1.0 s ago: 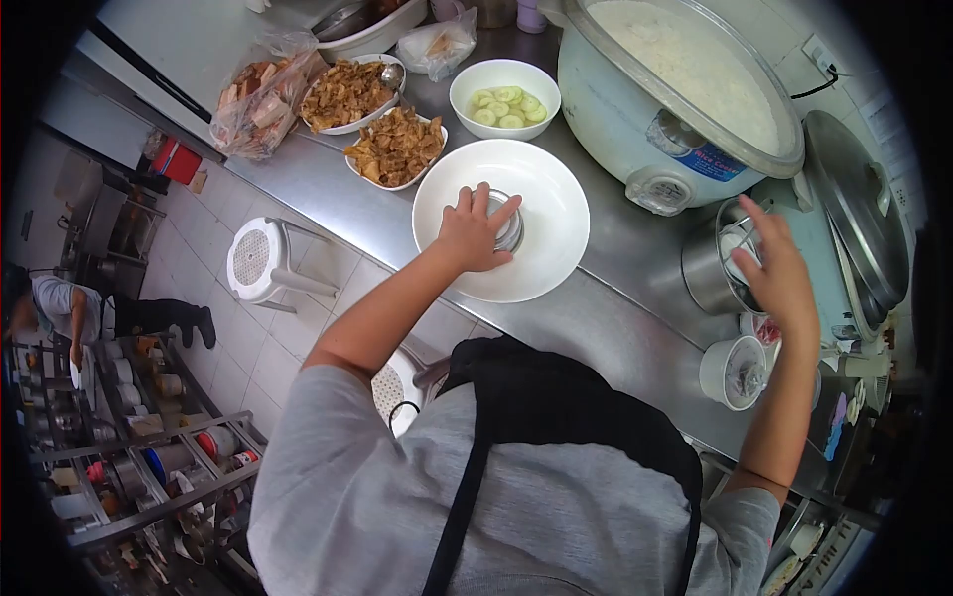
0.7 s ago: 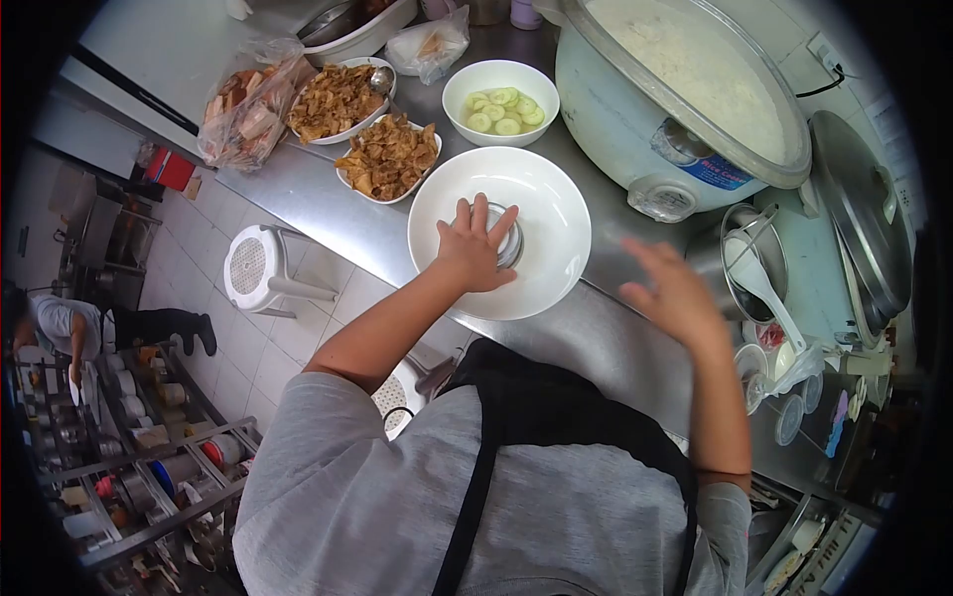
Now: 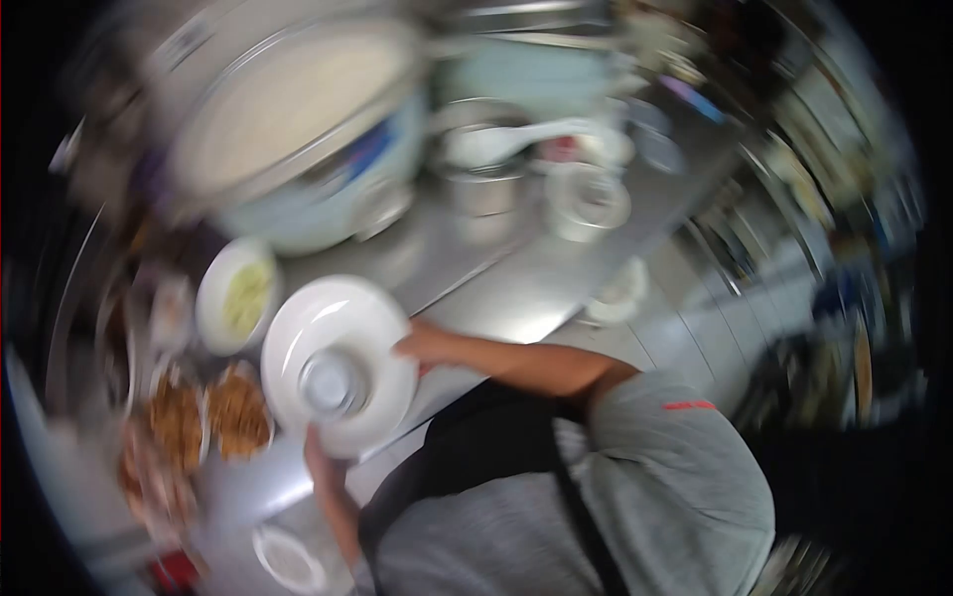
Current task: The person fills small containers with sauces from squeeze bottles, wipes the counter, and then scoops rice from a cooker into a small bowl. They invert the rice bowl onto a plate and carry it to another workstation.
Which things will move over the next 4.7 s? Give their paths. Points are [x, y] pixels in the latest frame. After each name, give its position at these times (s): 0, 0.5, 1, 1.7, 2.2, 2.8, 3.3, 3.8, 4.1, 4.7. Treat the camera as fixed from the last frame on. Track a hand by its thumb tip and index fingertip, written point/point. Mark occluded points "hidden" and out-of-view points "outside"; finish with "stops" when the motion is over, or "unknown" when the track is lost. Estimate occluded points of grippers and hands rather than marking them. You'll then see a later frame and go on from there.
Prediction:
large white plate: [340, 365] [599, 255] [791, 291] [804, 327] [804, 391] [792, 563] [810, 585] [793, 591] [782, 592] [778, 593]
small metal rice bowl: [334, 381] [586, 279] [783, 293] [796, 320] [798, 383] [794, 554] [809, 584] [793, 591] [782, 592] [776, 589]
left hand: [310, 424]/[327, 417] [512, 318]/[516, 304] [745, 287]/[738, 286] [770, 294]/[770, 297] [779, 356]/[777, 358] [800, 529]/[791, 534] [813, 573]/[806, 578] [798, 584]/[793, 586] [791, 582]/[786, 584] [781, 576]/[780, 575]
right hand: [393, 352]/[386, 343] [684, 293]/[673, 253] [811, 343]/[818, 318] [809, 375]/[817, 367] [800, 439]/[811, 431] outside/[773, 595] outside outside outside outside

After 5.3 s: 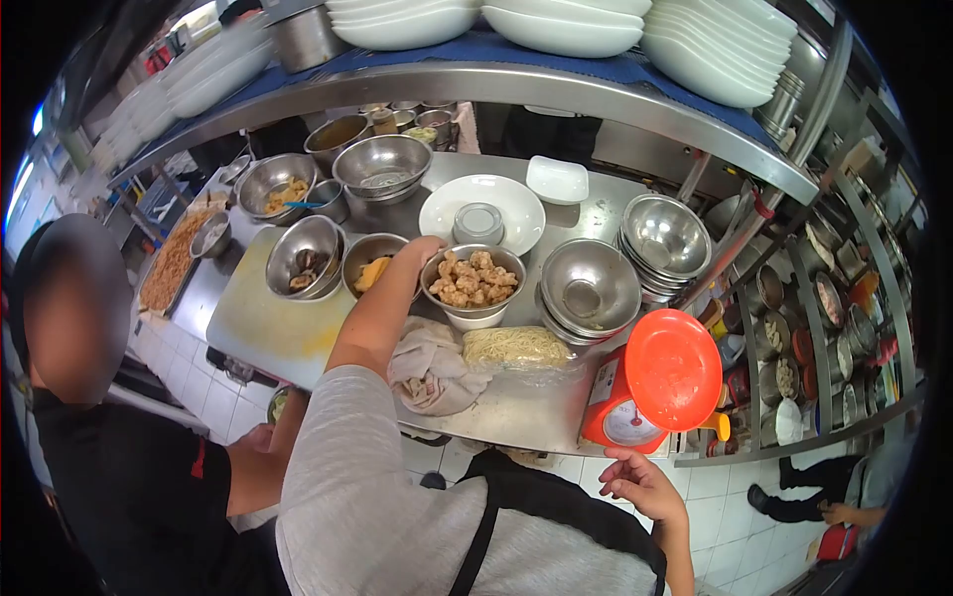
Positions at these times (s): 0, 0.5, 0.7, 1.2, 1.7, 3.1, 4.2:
left hand: [449, 244]/[449, 257] [399, 380]/[339, 362] [471, 580]/[462, 539] outside unknown
right hand: [609, 487]/[606, 456] [611, 542]/[594, 516] [570, 587]/[543, 567] outside outside outside outside

